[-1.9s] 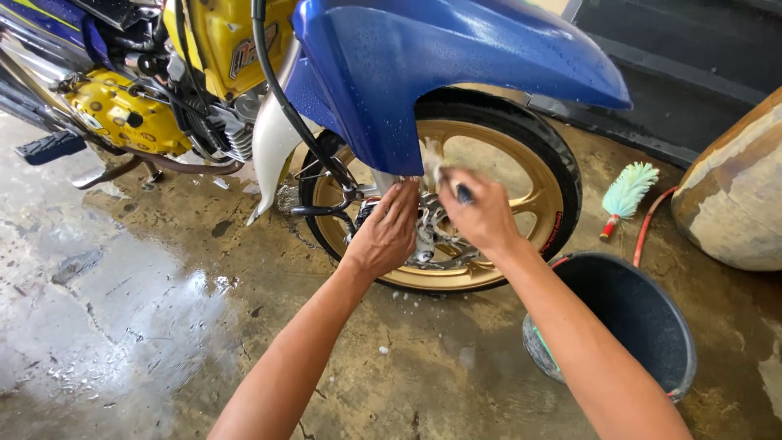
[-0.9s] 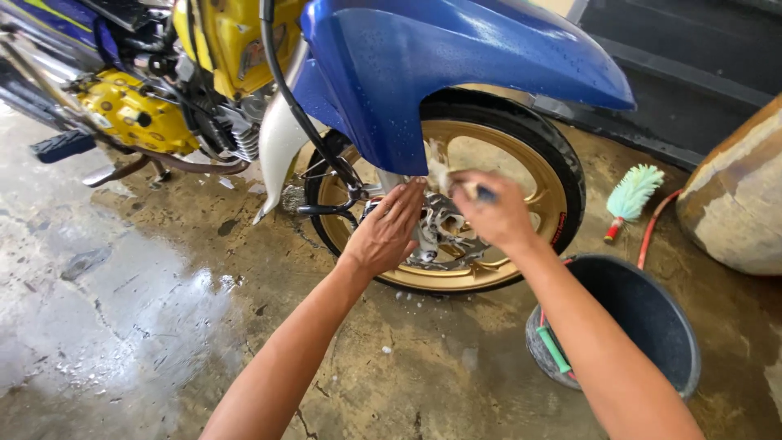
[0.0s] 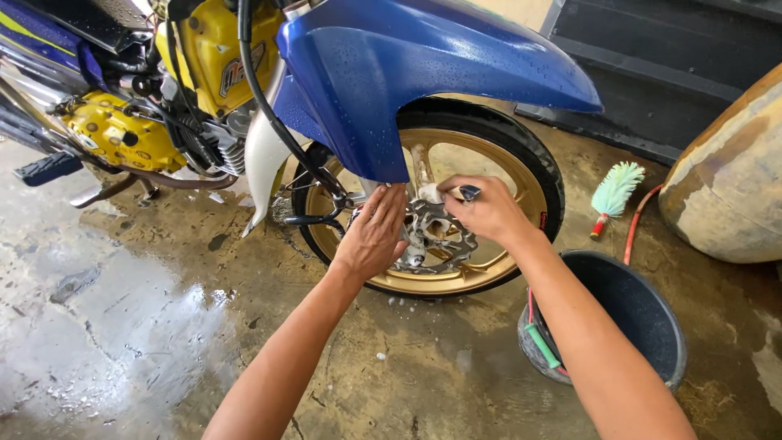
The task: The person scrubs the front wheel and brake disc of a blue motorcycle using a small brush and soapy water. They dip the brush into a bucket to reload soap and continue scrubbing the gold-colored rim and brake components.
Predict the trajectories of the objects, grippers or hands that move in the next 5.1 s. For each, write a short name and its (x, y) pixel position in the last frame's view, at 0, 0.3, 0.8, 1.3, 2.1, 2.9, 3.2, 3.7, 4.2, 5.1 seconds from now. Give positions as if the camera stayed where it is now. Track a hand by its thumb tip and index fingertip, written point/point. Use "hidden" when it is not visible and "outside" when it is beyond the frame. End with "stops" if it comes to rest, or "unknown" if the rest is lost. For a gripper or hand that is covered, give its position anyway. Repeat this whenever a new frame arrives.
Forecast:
small wooden brush with dark handle tip: (448, 193) (447, 189) (443, 194) (447, 200) (443, 188) (442, 167) (439, 182) (446, 170) (446, 183) (472, 168)
right hand: (444, 202)/(439, 193) (443, 201)/(442, 188) (442, 207)/(435, 197) (446, 206)/(442, 193) (444, 192)/(433, 178) (436, 169)/(433, 156) (436, 181)/(431, 172) (439, 168)/(437, 156) (443, 187)/(439, 168) (451, 162)/(454, 151)

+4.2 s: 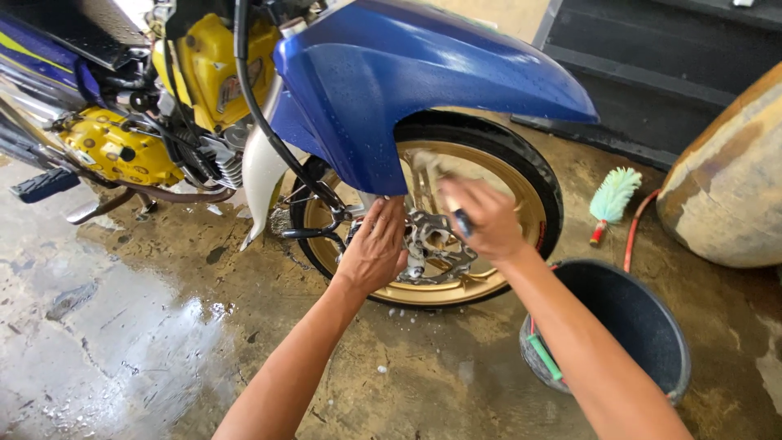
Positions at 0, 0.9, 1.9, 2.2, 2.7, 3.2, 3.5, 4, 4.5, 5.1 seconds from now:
small wooden brush with dark handle tip: (445, 194) (470, 180) (450, 196) (458, 180) (447, 204) (455, 180) (447, 203) (444, 204) (446, 202) (453, 190)
right hand: (442, 198)/(438, 180) (449, 174)/(452, 163) (437, 195)/(430, 173) (443, 184)/(439, 166) (449, 207)/(434, 200) (442, 197)/(438, 182) (448, 206)/(436, 192) (442, 202)/(432, 197) (445, 201)/(435, 194) (444, 193)/(436, 186)

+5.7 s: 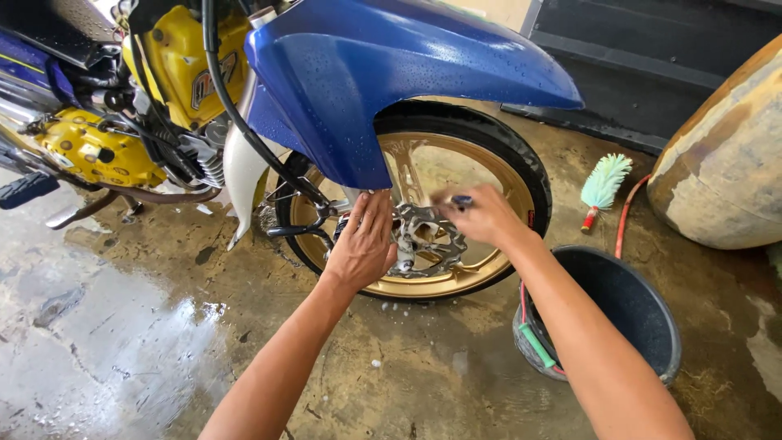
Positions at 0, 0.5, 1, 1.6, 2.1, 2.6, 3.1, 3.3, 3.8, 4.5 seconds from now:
small wooden brush with dark handle tip: (444, 207) (445, 194) (434, 183) (424, 197) (424, 195) (420, 208) (427, 202) (429, 196) (417, 205) (426, 197)
left hand: (390, 244)/(386, 200) (392, 243)/(387, 201) (392, 245)/(388, 201) (393, 245)/(388, 200) (391, 244)/(386, 201) (391, 245)/(386, 202) (389, 245)/(387, 202) (386, 246)/(385, 201) (377, 254)/(379, 207) (372, 244)/(380, 204)
right hand: (440, 203)/(430, 203) (437, 195)/(427, 187) (425, 186)/(415, 169) (418, 197)/(415, 183) (419, 195)/(417, 185) (412, 206)/(415, 195) (414, 205)/(411, 192) (411, 192)/(407, 177) (409, 197)/(402, 185) (416, 196)/(413, 183)

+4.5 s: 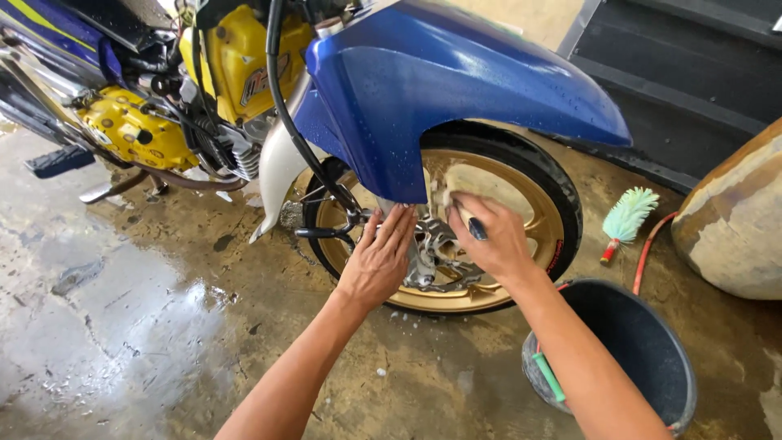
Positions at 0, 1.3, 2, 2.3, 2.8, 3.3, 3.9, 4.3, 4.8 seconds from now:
left hand: (400, 253)/(414, 215) (415, 211)/(415, 170) (419, 221)/(422, 172) stops

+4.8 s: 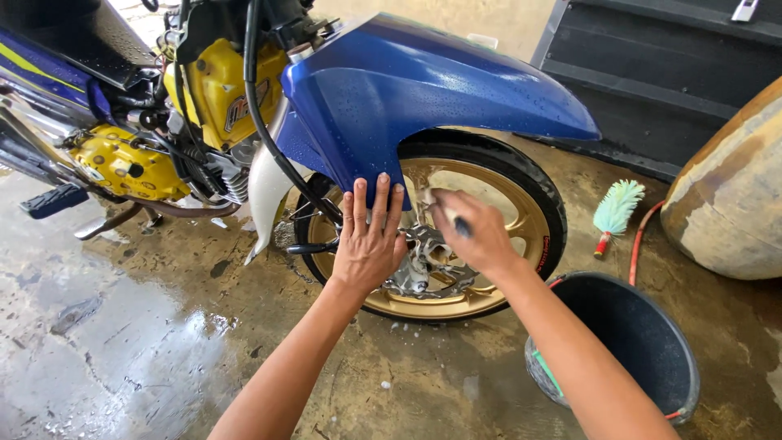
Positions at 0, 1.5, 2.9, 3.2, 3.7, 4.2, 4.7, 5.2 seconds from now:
small wooden brush with dark handle tip: (446, 211) (443, 225) (471, 206) (461, 208) (466, 215) (450, 209) (458, 214) (453, 225)
left hand: (400, 231)/(402, 187) (401, 232)/(404, 189) (403, 236)/(408, 198) (405, 255)/(414, 221) (405, 267)/(410, 229) (408, 273)/(412, 233) stops
right hand: (432, 210)/(427, 196) (428, 216)/(422, 201) (449, 214)/(449, 201) (450, 213)/(447, 207) (450, 221)/(462, 234) (441, 219)/(443, 223) (445, 220)/(455, 229) (455, 231)/(448, 222)

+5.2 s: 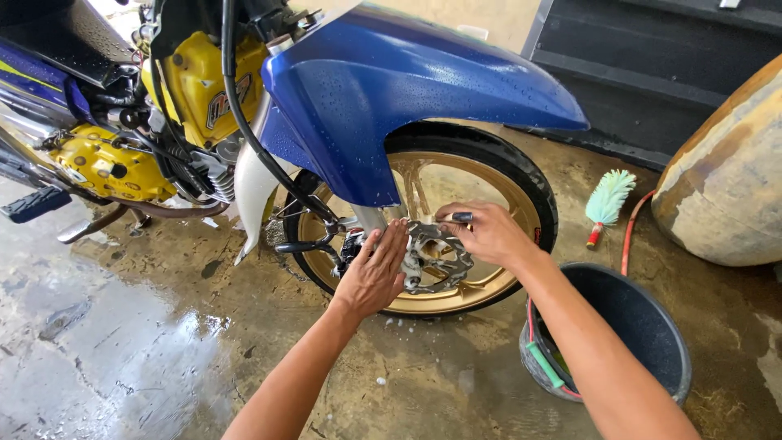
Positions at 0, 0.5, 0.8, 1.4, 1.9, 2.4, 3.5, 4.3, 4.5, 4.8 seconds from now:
small wooden brush with dark handle tip: (445, 219) (443, 218) (446, 207) (437, 206) (460, 218) (470, 210) (421, 205) (492, 215) (481, 213) (489, 218)
right hand: (446, 225)/(440, 216) (442, 220)/(431, 207) (441, 211)/(429, 186) (431, 217)/(427, 193) (452, 209)/(445, 200) (458, 206)/(454, 196) (412, 201)/(406, 193) (483, 213)/(480, 204) (469, 206)/(470, 200) (481, 213)/(479, 206)

